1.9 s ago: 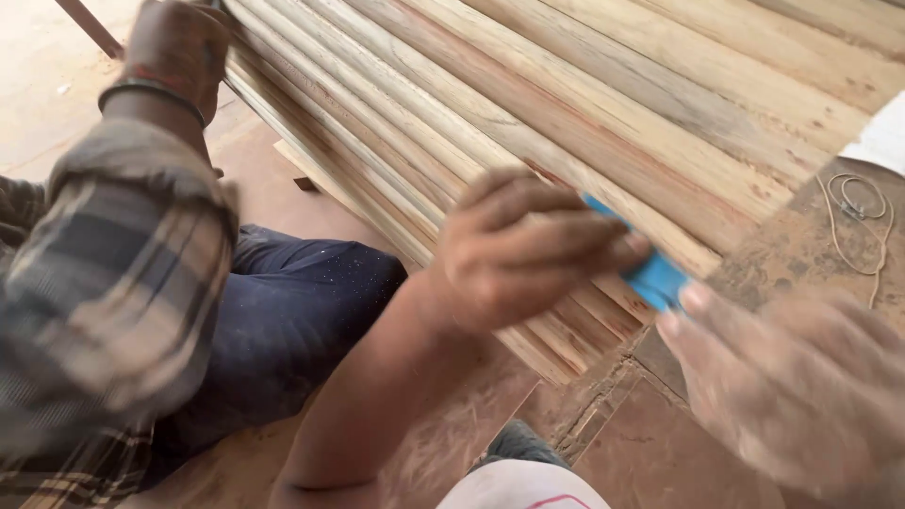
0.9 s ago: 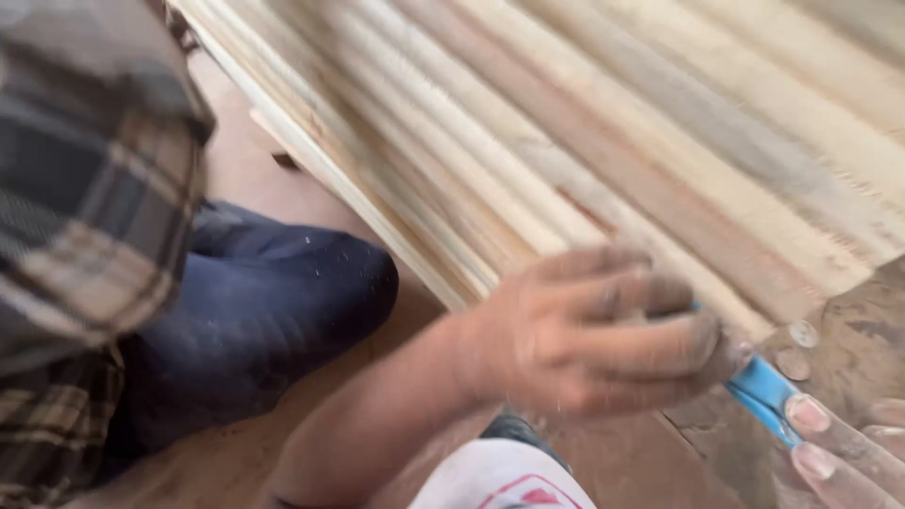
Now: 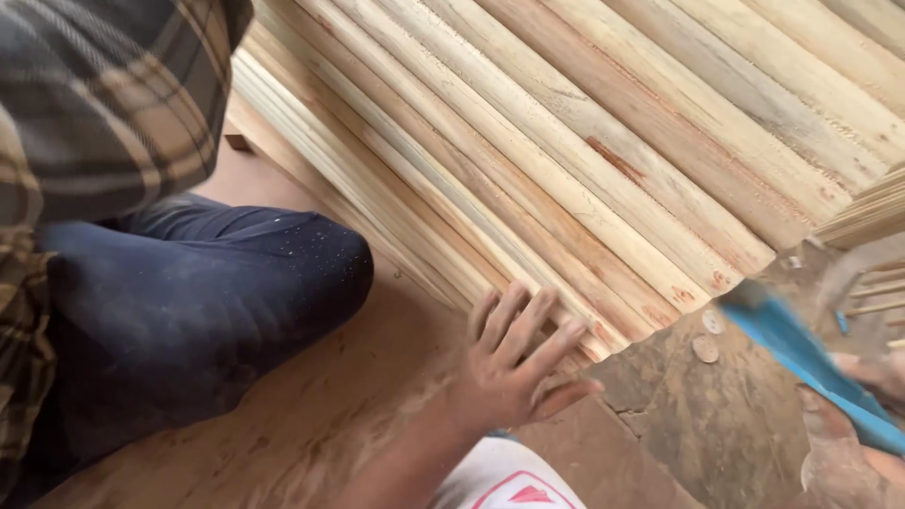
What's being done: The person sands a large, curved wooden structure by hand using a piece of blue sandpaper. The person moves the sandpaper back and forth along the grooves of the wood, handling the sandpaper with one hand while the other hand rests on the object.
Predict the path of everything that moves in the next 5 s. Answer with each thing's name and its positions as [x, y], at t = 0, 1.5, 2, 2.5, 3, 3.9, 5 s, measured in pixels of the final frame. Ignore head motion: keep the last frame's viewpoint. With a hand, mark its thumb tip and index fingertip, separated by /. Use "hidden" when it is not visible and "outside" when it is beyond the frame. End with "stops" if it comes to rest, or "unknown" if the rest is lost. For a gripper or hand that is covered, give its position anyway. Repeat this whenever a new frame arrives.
folded blue sandpaper: [809, 362] [698, 223] [748, 289] [740, 233] [804, 268] [761, 215] [696, 161]
left hand: [594, 377]/[584, 323] [558, 363]/[541, 333] [559, 369]/[530, 335] [568, 363]/[544, 332] [566, 358]/[540, 329] [567, 357]/[561, 329] [563, 340]/[560, 325]
right hand: [779, 355]/[796, 332] [752, 305]/[752, 265] [786, 335]/[791, 275] [796, 296]/[801, 244] [809, 282]/[810, 239] [750, 231]/[749, 185] [713, 202]/[726, 181]

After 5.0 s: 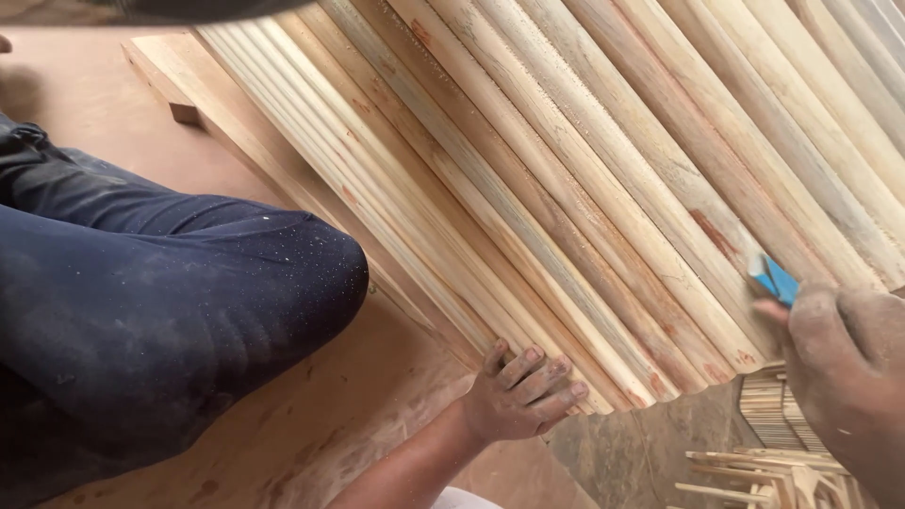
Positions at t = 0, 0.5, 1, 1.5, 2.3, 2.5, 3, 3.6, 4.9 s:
folded blue sandpaper: [774, 280] [681, 195] [689, 173] [727, 199] [778, 279] [635, 145] [668, 177] [662, 152] [747, 264]
left hand: [576, 401]/[583, 389] [574, 395]/[583, 384] [580, 395]/[589, 388] [583, 389]/[591, 378] [580, 402]/[585, 381] [570, 386]/[568, 365] [564, 401]/[562, 374] [564, 399]/[558, 368] [556, 403]/[560, 369]
right hand: [782, 319]/[802, 306] [699, 259]/[723, 254] [704, 219]/[739, 241] [747, 236]/[787, 270] [759, 279]/[783, 298] [716, 226]/[727, 229] [716, 239]/[716, 251] [732, 213]/[720, 239] [763, 228]/[749, 257]

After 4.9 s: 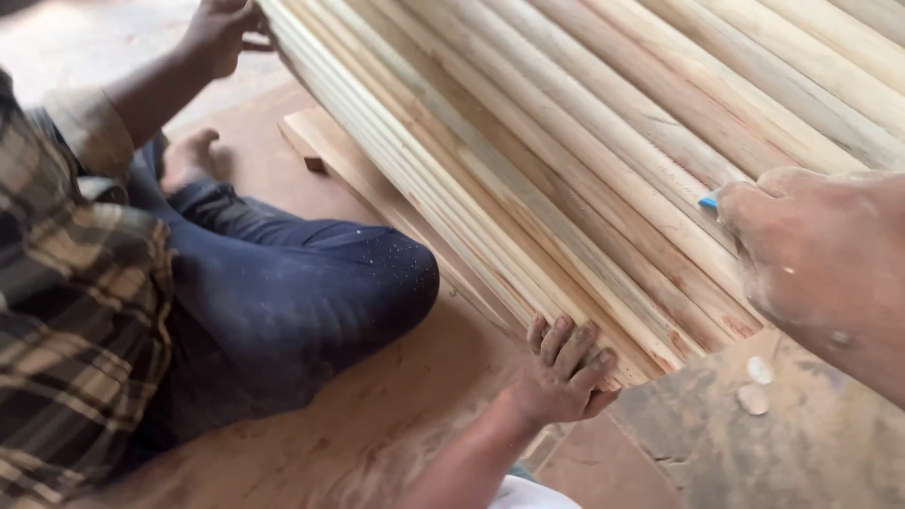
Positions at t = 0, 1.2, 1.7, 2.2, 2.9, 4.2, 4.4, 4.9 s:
folded blue sandpaper: [710, 205] [822, 276] [676, 458] [665, 454] [831, 349] [819, 340] [767, 312] [810, 333]
left hand: [619, 388]/[613, 351] [627, 390]/[616, 355] [635, 416]/[619, 379] [673, 443]/[652, 409] [816, 365]/[839, 308] [804, 293]/[777, 270] [751, 258]/[736, 234] [785, 297]/[780, 269]
right hand: [712, 167]/[714, 198] [844, 328]/[870, 327] [686, 437]/[694, 425] [632, 466]/[672, 422] [810, 374]/[859, 336] [744, 363]/[785, 315] [739, 374]/[778, 329] [731, 346]/[764, 302]

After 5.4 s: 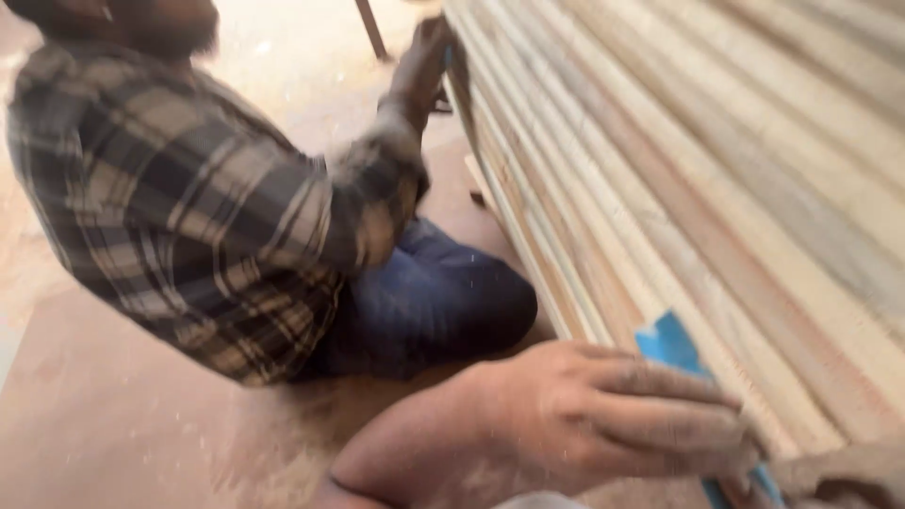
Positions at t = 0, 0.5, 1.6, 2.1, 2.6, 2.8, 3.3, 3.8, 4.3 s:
folded blue sandpaper: [696, 389] [694, 432] [688, 377] [771, 479] outside [739, 481] [736, 461] [759, 492] [694, 466]
left hand: [676, 460]/[719, 455] [686, 445]/[724, 452] [679, 372]/[709, 365] [721, 431]/[756, 423] [707, 472]/[741, 476] [695, 473]/[736, 476] [710, 482]/[734, 485] [717, 504]/[738, 495] [666, 464]/[672, 407]
right hand: [722, 439]/[738, 387] [703, 464]/[717, 411] [729, 465]/[737, 411] [786, 496]/[827, 483] [718, 488]/[751, 473] outside/[772, 499] outside/[797, 508] outside [706, 481]/[738, 460]

